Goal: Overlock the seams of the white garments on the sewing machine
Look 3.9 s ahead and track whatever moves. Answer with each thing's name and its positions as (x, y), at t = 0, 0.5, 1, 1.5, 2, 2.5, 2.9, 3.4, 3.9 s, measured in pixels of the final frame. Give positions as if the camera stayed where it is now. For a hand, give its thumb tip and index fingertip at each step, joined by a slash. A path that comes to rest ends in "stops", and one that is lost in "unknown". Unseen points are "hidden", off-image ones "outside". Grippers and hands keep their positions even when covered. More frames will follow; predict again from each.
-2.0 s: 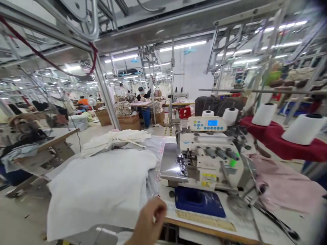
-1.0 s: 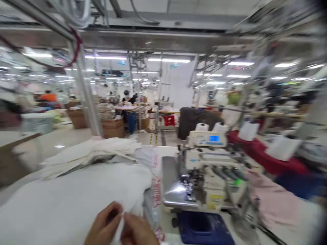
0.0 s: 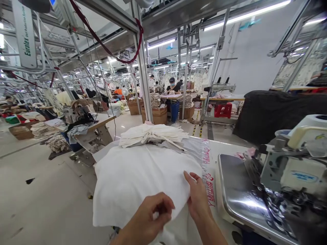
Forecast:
white garment panel: (143, 184) (132, 210) (180, 202) (171, 188) (176, 183) (178, 193) stops
left hand: (170, 214)/(172, 211) (119, 161)/(123, 158) (173, 140)/(176, 137) outside/(280, 226) outside outside outside outside outside
right hand: (183, 171)/(188, 173) (168, 194)/(171, 180) (286, 241)/(286, 226) outside/(295, 238) outside unknown

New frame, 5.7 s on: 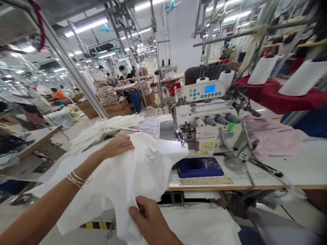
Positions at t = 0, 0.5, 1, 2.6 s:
white garment panel: (115, 185) (114, 172) (114, 172) hidden
white garment panel: (199, 225) (200, 230) (198, 237) (129, 158)
left hand: (132, 143)/(129, 147) (180, 218)/(185, 223) (230, 226)/(224, 196) unknown
right hand: (131, 211)/(129, 217) (227, 213)/(230, 215) (234, 212)/(231, 210) (183, 164)/(184, 169)

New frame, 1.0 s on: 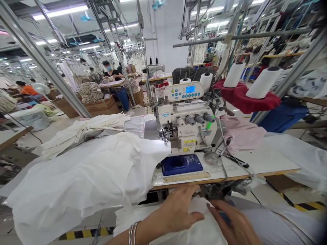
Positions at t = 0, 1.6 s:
white garment panel: (176, 231) (107, 161)
right hand: (210, 203)/(207, 201) (164, 163)/(166, 167)

